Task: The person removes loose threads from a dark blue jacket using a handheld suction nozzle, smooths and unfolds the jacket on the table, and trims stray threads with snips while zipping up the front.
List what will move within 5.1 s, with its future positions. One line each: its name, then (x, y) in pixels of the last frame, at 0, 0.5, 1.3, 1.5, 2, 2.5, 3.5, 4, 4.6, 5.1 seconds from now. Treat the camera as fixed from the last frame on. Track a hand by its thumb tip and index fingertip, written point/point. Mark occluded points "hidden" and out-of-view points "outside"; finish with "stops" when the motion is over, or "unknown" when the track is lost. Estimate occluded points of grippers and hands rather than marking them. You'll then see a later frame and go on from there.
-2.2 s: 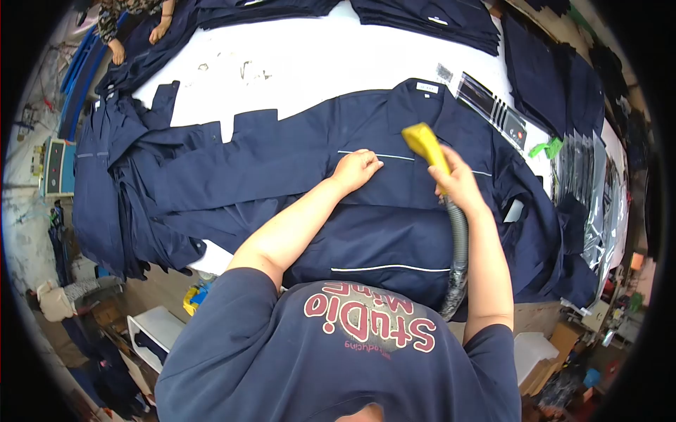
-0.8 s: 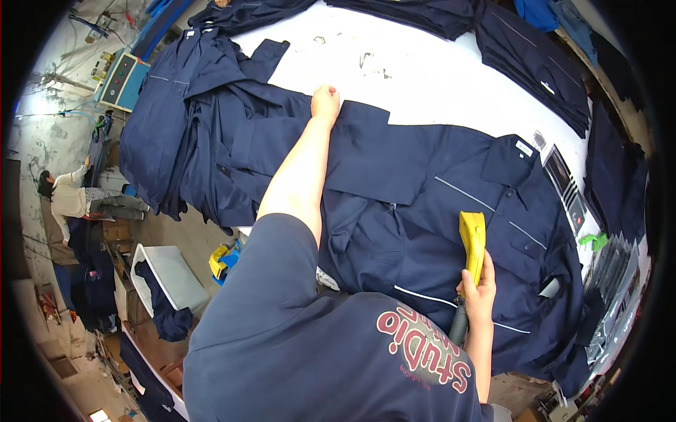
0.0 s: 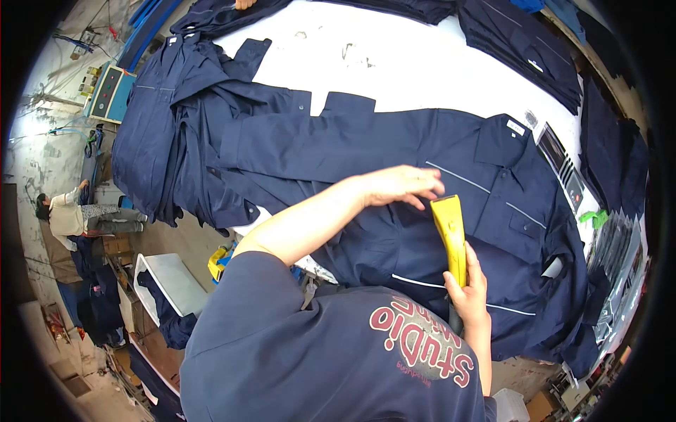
yellow suction nozzle with gray hose: (452, 233) (462, 244) (442, 237) (481, 236) (474, 262) (544, 363) (510, 333) (534, 318) (557, 364) (522, 368)
dark blue work jacket: (467, 211) (467, 211) (467, 211) (467, 211) (461, 204) (462, 277) (447, 281) stops
left hand: (433, 180)/(441, 181) (372, 125)/(376, 123) (415, 199)/(428, 181) (412, 190)/(423, 171) (405, 125)/(396, 104) (369, 282)/(389, 293) (407, 339)/(422, 344) stops
right hand: (446, 274)/(466, 242) (453, 273)/(472, 245) (435, 272)/(455, 241) (465, 266)/(489, 241) (459, 292)/(482, 266) (520, 365)/(541, 363) (505, 333)/(513, 321) (531, 313)/(534, 305) (549, 355)/(552, 349) (509, 367)/(517, 360)

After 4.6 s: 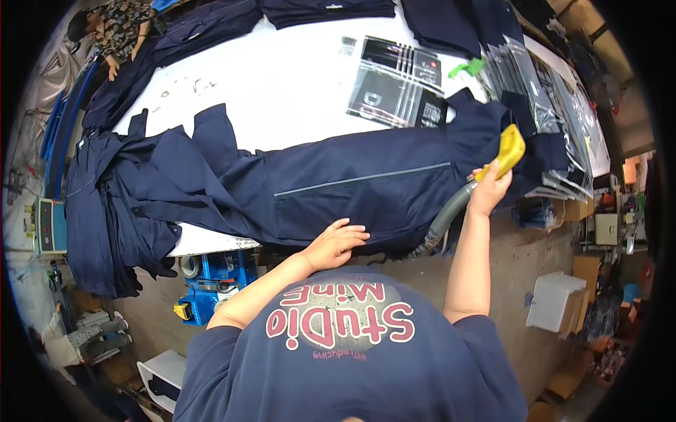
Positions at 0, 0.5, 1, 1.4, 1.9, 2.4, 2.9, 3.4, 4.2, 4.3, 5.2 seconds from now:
yellow suction nozzle with gray hose: (507, 154) (474, 185) (497, 214) (386, 169) (313, 230) (311, 248) (282, 269) (227, 272) (232, 264) stops
dark blue work jacket: (359, 190) (359, 190) (359, 190) (359, 190) (359, 190) (359, 190) (359, 190) (359, 190) (359, 190) (359, 190) (373, 188)
left hand: (347, 251)/(364, 244) (347, 249)/(364, 243) (347, 249)/(365, 241) (346, 252)/(364, 243) (285, 255)/(294, 240) (289, 264)/(293, 240) (294, 295)/(297, 285) (258, 326)/(259, 322) (286, 287)/(291, 279) (301, 280)/(307, 269) (320, 230)/(323, 223)
right hand: (495, 160)/(497, 158) (467, 202)/(472, 195) (484, 230)/(482, 228) (386, 187)/(390, 176) (341, 249)/(335, 220) (338, 270)/(335, 238) (311, 285)/(304, 261) (255, 276)/(245, 264) (332, 279)/(337, 276) (366, 268)/(367, 270) (474, 171)/(459, 168)

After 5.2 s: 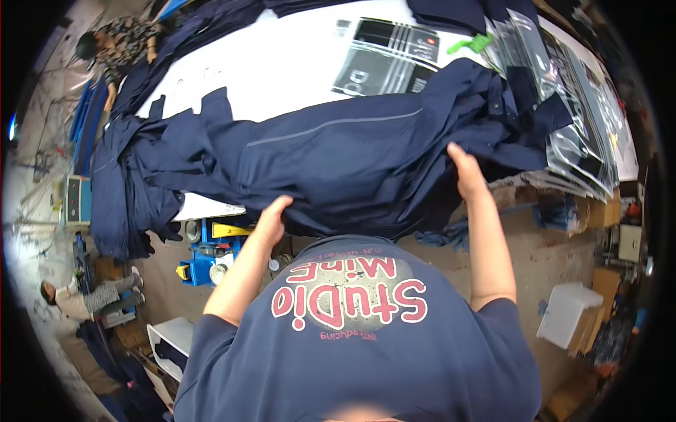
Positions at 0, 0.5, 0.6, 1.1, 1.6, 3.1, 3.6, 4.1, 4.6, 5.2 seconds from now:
dark blue work jacket: (354, 164) (348, 141) (343, 142) (344, 137) (345, 137) (350, 130) (341, 112) (342, 107) (332, 112) (338, 120)
left hand: (288, 199)/(294, 193) (299, 138)/(284, 118) (285, 156)/(270, 137) (272, 145)/(257, 139) (271, 139)/(258, 134) (257, 125)/(268, 122) (268, 100)/(257, 98) (299, 136)/(285, 123) (298, 171)/(284, 151) (293, 178)/(286, 164)
right hand: (451, 145)/(439, 143) (407, 119)/(413, 96) (412, 131)/(418, 110) (401, 123)/(410, 104) (396, 111)/(407, 94) (397, 94)/(408, 82) (393, 78)/(404, 68) (378, 108)/(383, 93) (366, 158)/(370, 136) (412, 159)/(425, 141)

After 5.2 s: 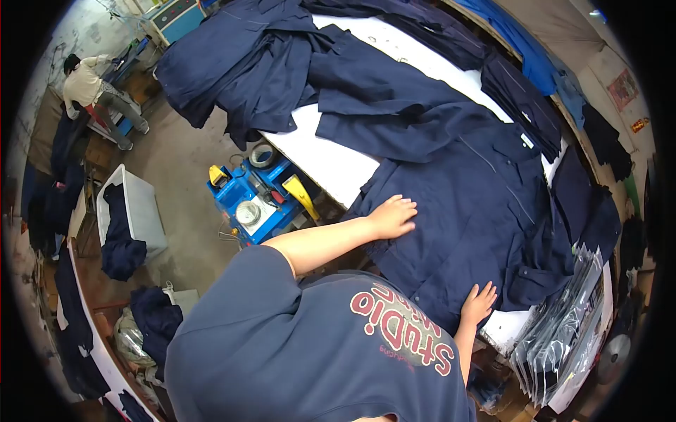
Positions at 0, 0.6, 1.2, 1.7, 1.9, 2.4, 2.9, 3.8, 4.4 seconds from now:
dark blue work jacket: (465, 216) (465, 216) (465, 216) (465, 216) (453, 212) (460, 212) (465, 214) (499, 220) (479, 207)
left hand: (411, 227)/(415, 210) (313, 98)/(312, 101) (303, 102)/(304, 104) (309, 238)/(293, 237) (359, 221)/(358, 224) (401, 250)/(414, 235) (431, 251)/(438, 237) (439, 270)/(449, 248) (441, 272)/(451, 249)
right hand: (476, 287)/(491, 283) (476, 286)/(491, 282) (476, 286)/(491, 282) (476, 286)/(491, 284) (477, 286)/(491, 283) (468, 290)/(485, 290) (527, 303)/(525, 304) (559, 260)/(558, 257) (563, 254)/(564, 246)

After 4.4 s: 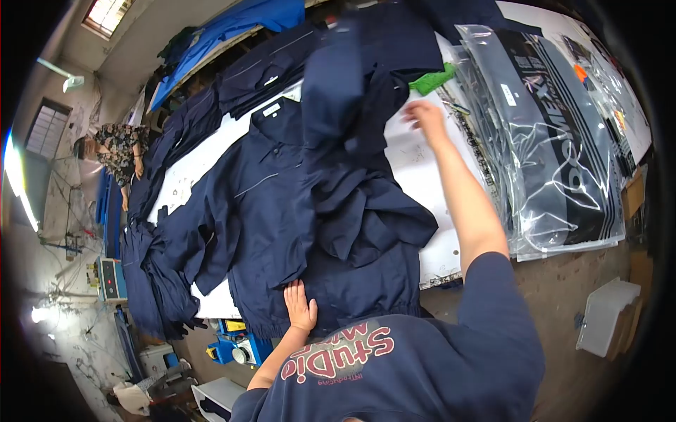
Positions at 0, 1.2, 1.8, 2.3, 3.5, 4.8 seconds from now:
dark blue work jacket: (296, 216) (266, 251) (291, 241) (292, 241) (233, 288) (233, 288)
small metal thread snips: hidden (265, 224) hidden hidden (365, 262) (363, 263)
left hand: (315, 300)/(301, 280) (313, 300)/(298, 284) (313, 300)/(297, 282) (312, 301)/(298, 283) (95, 384)/(79, 361) (94, 394)/(75, 380)
right hand: (415, 112)/(409, 104) (252, 222)/(251, 211) (440, 87)/(452, 74) (386, 170)/(390, 158) (365, 261)/(356, 250) (364, 263)/(354, 252)

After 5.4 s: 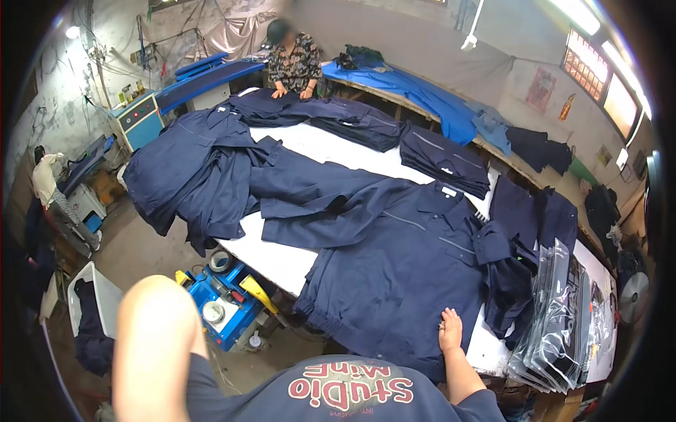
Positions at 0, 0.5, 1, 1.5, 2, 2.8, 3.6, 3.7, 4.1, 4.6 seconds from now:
dark blue work jacket: (396, 269) (411, 276) (419, 272) (420, 264) (425, 260) (423, 258) (418, 259) (417, 258) (407, 265) (409, 274)
small metal thread snips: (441, 326) (439, 324) (442, 272) (452, 236) (460, 239) (457, 218) (440, 261) (432, 282) (426, 300) (433, 314)
right hand: (443, 325)/(443, 314) (442, 323)/(443, 312) (441, 272)/(442, 272) (445, 234)/(447, 233) (452, 236)/(454, 240) (450, 217)/(449, 220) (431, 261)/(437, 267) (423, 282)/(429, 288) (417, 298)/(417, 304) (423, 312)/(424, 313)

